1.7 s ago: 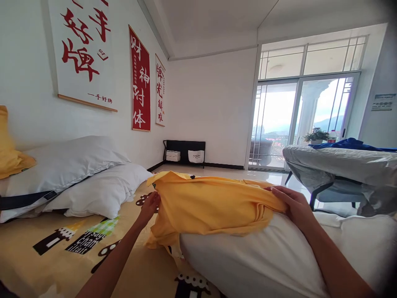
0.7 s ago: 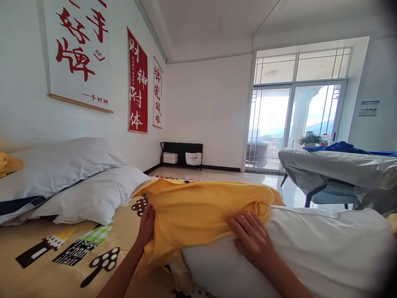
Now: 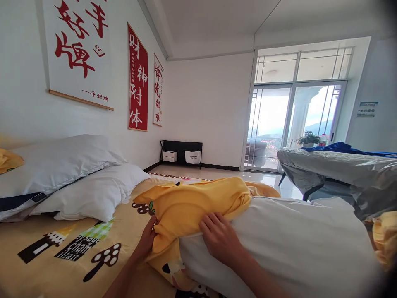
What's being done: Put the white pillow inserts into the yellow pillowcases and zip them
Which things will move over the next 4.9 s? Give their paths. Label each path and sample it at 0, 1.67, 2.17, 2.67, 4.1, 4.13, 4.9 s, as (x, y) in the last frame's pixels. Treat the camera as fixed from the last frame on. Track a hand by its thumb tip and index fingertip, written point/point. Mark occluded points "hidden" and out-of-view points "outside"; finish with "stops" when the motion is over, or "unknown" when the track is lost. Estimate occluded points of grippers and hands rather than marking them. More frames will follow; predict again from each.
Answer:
white pillow insert: (276, 244) (289, 267) (295, 254) (283, 260) (276, 272) (277, 269) (296, 261)
yellow pillowcase with carrot print: (189, 211) (196, 223) (197, 213) (188, 202) (172, 240) (171, 239) (171, 249)
right hand: (206, 226)/(201, 228) (240, 193)/(238, 185) (246, 228)/(233, 209) (247, 198)/(244, 197) outside/(239, 280) outside/(239, 280) (235, 227)/(225, 227)

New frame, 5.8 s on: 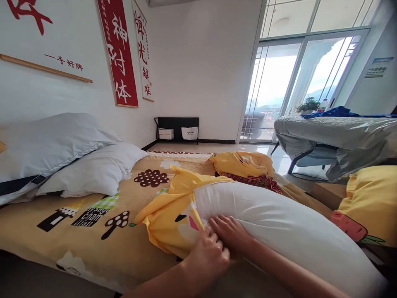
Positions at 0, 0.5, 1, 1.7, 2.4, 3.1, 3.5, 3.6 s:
white pillow insert: (276, 232) (273, 229) (273, 228) (271, 234) (265, 229) hidden hidden hidden
left hand: (221, 257)/(218, 256) (224, 246)/(227, 246) (179, 241)/(178, 242) (214, 255)/(217, 269) (199, 240)/(191, 234) (227, 222)/(226, 238) (213, 236)/(217, 237) (209, 236)/(215, 234)
right hand: (217, 227)/(213, 226) (200, 221)/(201, 221) (205, 209)/(200, 209) (193, 203)/(190, 203) (197, 230)/(190, 223) unknown

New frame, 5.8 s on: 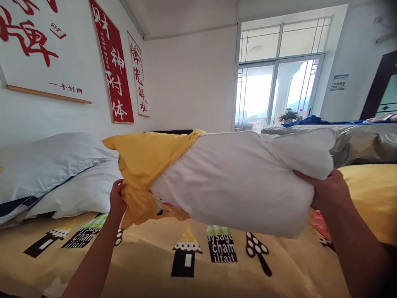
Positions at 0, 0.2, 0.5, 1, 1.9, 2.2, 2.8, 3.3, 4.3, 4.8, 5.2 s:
white pillow insert: (233, 180) (209, 206) (210, 200) (219, 209) (215, 198) (212, 197) (223, 208) (225, 208) (218, 198) (219, 197) (230, 220)
yellow pillowcase with carrot print: (144, 170) (148, 192) (148, 191) (145, 195) (148, 180) (143, 182) (139, 189) (153, 188) (155, 185) (150, 184) (129, 211)
left hand: (124, 182)/(125, 182) (119, 195)/(122, 193) (108, 194)/(101, 187) (160, 183)/(164, 174) (184, 180)/(181, 165) (185, 185)/(181, 178) (182, 185)/(181, 181) (203, 180)/(209, 176) (192, 178)/(200, 170) (183, 173)/(193, 162) (182, 175)/(187, 167)
right hand: (289, 171)/(298, 166) (259, 196)/(259, 189) (260, 189)/(263, 180) (199, 186)/(190, 181) (199, 167)/(194, 165) (205, 166)/(204, 166) (219, 164)/(213, 162) (224, 172)/(218, 171) (187, 238)/(180, 226) (195, 225)/(189, 228) (174, 238)/(174, 246)

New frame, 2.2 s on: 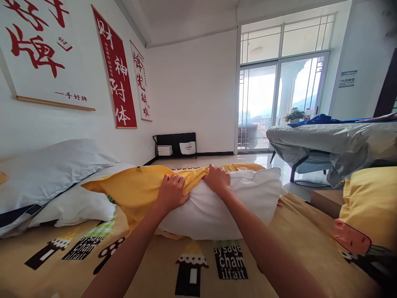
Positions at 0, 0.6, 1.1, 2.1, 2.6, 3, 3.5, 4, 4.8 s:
white pillow insert: (217, 207) (231, 221) (232, 221) (224, 207) (225, 207) (239, 234) (237, 245) (236, 233) (212, 207)
yellow pillowcase with carrot print: (144, 190) (139, 199) (154, 198) (156, 193) (151, 192) (130, 222) (133, 237) (134, 238) (138, 243)
left hand: (188, 193)/(183, 185) (185, 194)/(184, 190) (207, 188)/(213, 183) (196, 184)/(204, 177) (186, 181)/(196, 168) (185, 182)/(190, 174) (188, 272)/(196, 244) (199, 254)/(193, 250) (216, 269)/(216, 255)
right hand: (209, 173)/(208, 172) (225, 172)/(218, 169) (230, 180)/(224, 179) (191, 252)/(184, 238) (199, 237)/(194, 239) (177, 254)/(176, 262) (199, 293)/(195, 297) (205, 244)/(202, 250) (217, 203)/(209, 200)

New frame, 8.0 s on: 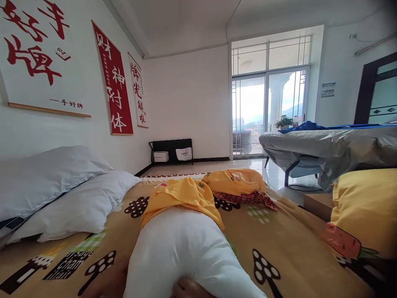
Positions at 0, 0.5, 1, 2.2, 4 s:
yellow pillowcase with carrot print: (181, 199) (180, 202) (181, 201) (170, 240) (178, 257)
left hand: (142, 250)/(142, 253) (189, 210)/(192, 199) (178, 205)/(178, 211) (86, 284)/(92, 278) (106, 293)/outside

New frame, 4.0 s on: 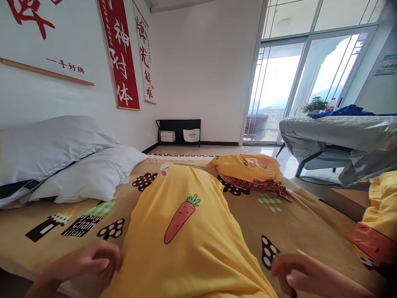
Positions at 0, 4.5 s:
yellow pillowcase with carrot print: (186, 236) (186, 211)
left hand: (113, 263)/(115, 272) (117, 265)/(117, 261)

